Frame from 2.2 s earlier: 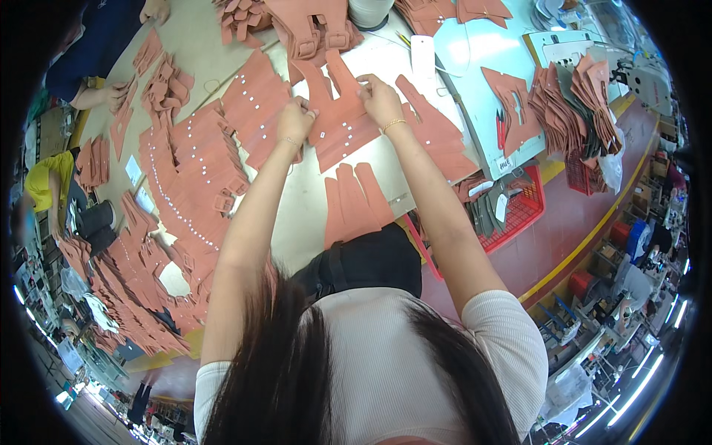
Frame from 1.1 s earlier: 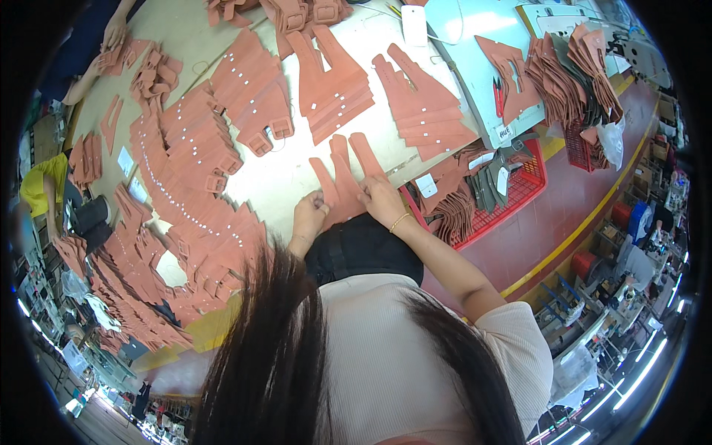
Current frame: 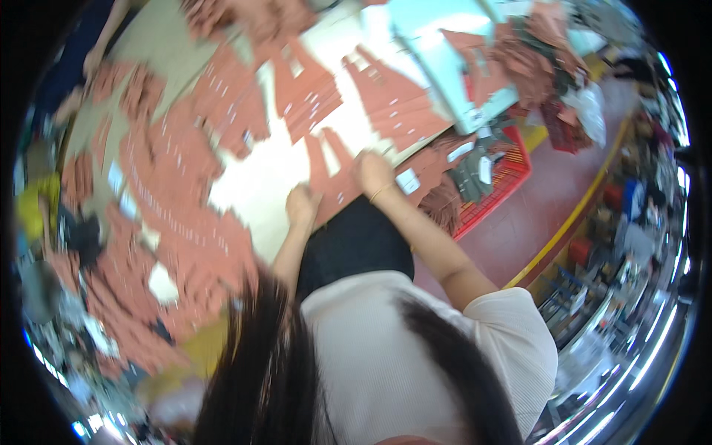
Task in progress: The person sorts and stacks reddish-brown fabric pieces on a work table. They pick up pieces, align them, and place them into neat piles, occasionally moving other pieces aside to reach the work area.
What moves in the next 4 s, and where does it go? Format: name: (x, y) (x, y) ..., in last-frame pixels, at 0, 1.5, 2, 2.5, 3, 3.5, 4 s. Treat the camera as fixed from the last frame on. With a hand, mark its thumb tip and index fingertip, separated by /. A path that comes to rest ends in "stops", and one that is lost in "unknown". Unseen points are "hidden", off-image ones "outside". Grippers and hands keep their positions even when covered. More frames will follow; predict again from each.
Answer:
fanned stack of reddish-brown forked fabric pieces: (305, 93) (312, 104) (317, 123) (316, 122) (324, 131) stops
small bunch of reddish-brown forked fabric pieces: (335, 184) (404, 134) (335, 164) (336, 166) hidden hidden hidden
left hand: (319, 195)/(307, 193) (338, 115)/(319, 90) (293, 173)/(285, 159) (269, 154)/(275, 162) (299, 145)/(301, 151) (302, 150)/(293, 151) (301, 153)/(288, 134)
right hand: (357, 165)/(361, 163) (412, 128)/(417, 121) (328, 111)/(332, 108) (328, 102)/(329, 106) (334, 115)/(342, 112) (339, 117)/(348, 112) (333, 121)/(329, 109)

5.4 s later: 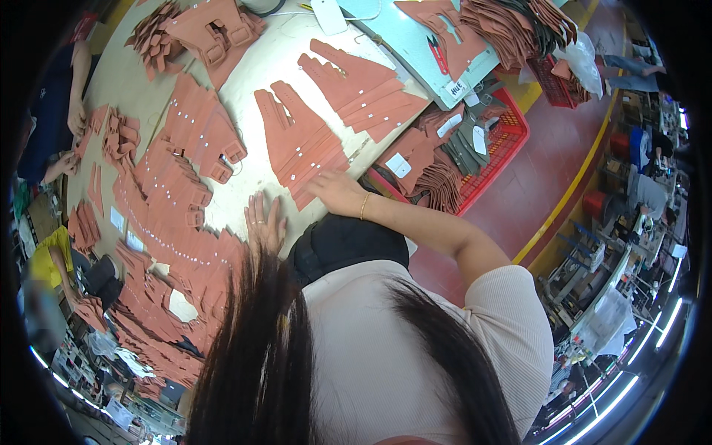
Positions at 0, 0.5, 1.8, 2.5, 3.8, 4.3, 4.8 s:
left hand: (281, 220)/(276, 197) (284, 220)/(280, 197) (291, 180)/(290, 174) (292, 181)/(292, 175) (291, 182)/(290, 179) (287, 203)/(286, 202) (298, 193)/(305, 193)
right hand: (319, 198)/(308, 188) (338, 194)/(336, 185) (319, 176)/(310, 167) (321, 175)/(310, 167) (322, 173)/(311, 166) (316, 187)/(310, 177) (307, 192)/(309, 193)

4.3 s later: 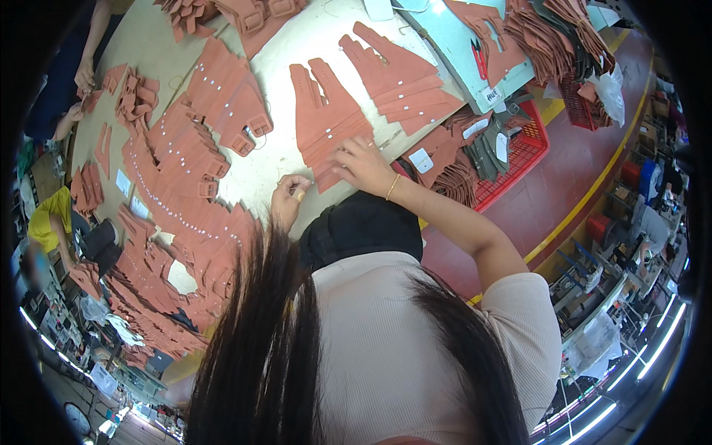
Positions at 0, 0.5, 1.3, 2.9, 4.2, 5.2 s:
fanned stack of reddish-brown forked fabric pieces: (330, 122) (330, 122) (330, 122) (330, 122) (331, 130) (360, 115)
second fanned stack of reddish-brown forked fabric pieces: (402, 81) (402, 81) (402, 81) (402, 81) (397, 81) (416, 77)
left hand: (308, 184)/(305, 183) (321, 175)/(328, 176) (325, 182)/(328, 156) unknown
right hand: (340, 172)/(336, 161) (331, 175)/(332, 177) (393, 149)/(399, 138) (397, 154)/(402, 146) (433, 90)/(444, 82) (435, 87)/(455, 80)

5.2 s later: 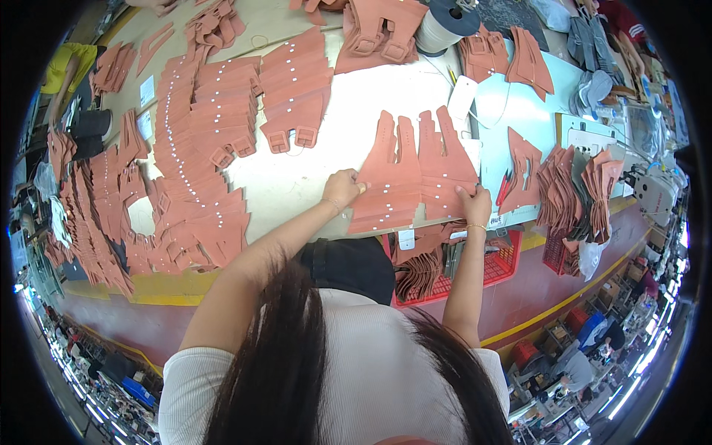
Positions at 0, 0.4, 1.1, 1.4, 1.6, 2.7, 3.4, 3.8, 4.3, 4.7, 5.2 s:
stack of reddish-brown fabric pieces with buckles: (378, 30) (378, 30) (378, 30) (378, 30) (378, 30) (380, 19) (383, 24) (384, 25) (329, 50) (263, 132) (246, 176)
left hand: (369, 185)/(353, 183) (369, 186)/(355, 180) (334, 200)/(342, 202) (332, 197)/(340, 198) (333, 195)/(339, 197) (328, 25)/(341, 38) (363, 13)/(372, 29) (397, 37)/(382, 24) (328, 151)/(344, 92) (271, 167)/(299, 139) (265, 261)/(284, 171)
right hand: (456, 188)/(473, 190) (461, 186)/(479, 171) (415, 199)/(405, 181) (405, 222)/(394, 202) (395, 240)/(389, 222) (359, 37)/(387, 26) (395, 36)/(401, 36) (395, 42)/(411, 36) (324, 142)/(351, 88) (300, 200)/(302, 184) (290, 253)/(295, 240)

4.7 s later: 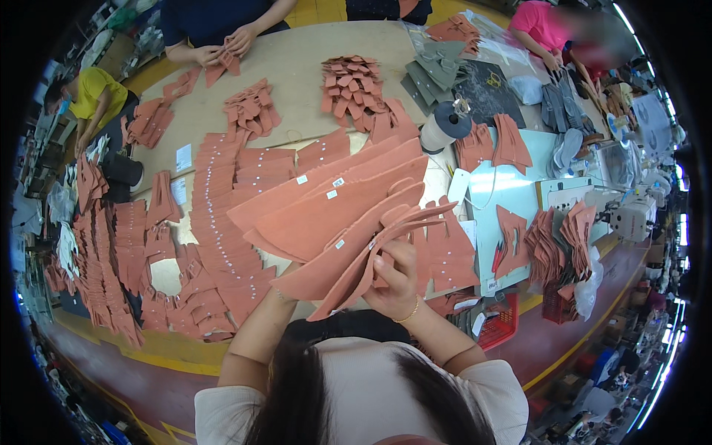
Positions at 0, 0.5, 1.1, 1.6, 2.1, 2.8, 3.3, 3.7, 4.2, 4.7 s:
stack of reddish-brown fabric pieces with buckles: (339, 222) (338, 242) (334, 256) (338, 245) (339, 234) (338, 229) (343, 223) (350, 235) (350, 224) (337, 221)
left hand: (339, 247)/(345, 228) (331, 316)/(344, 251) unknown
right hand: (353, 273)/(370, 259) (351, 310)/(369, 294) (347, 324)/(363, 308) (346, 322)/(364, 286) (367, 305)/(372, 277) (480, 273)/(468, 263) (351, 288)/(365, 268) (388, 249)/(381, 223) (397, 269)/(412, 238) (384, 262)/(390, 223)

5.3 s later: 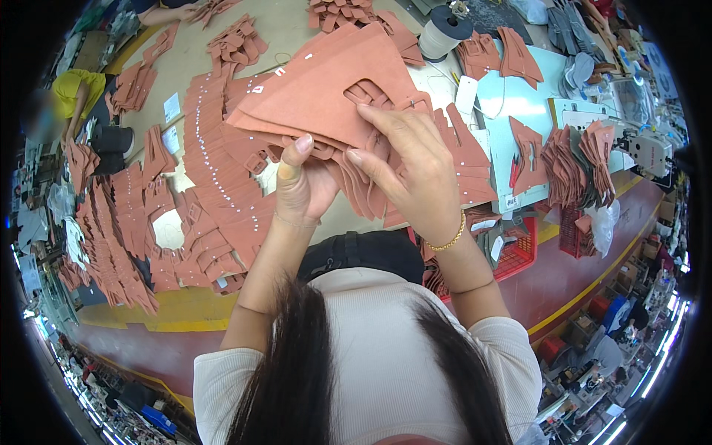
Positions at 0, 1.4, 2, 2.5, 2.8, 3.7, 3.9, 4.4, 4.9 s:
stack of reddish-brown fabric pieces with buckles: (334, 106) (341, 109) (374, 178) (379, 186) (380, 182) (373, 192) (360, 192) (341, 190) (320, 188)
left hand: (305, 139)/(321, 101) (349, 153)/(344, 119) (348, 208)/(362, 148) (350, 213)/(362, 165) (356, 222)/(362, 166) (344, 212)/(354, 185) (332, 202)/(342, 179) (315, 190)/(321, 172) (295, 186)/(304, 173)
right hand: (361, 154)/(369, 109) (353, 176)/(353, 124) (368, 152)/(365, 129) (450, 101)/(452, 101) (412, 167)/(415, 160) (429, 153)/(458, 150) (487, 156)/(507, 154) (478, 217)/(486, 216) (489, 216)/(498, 219)

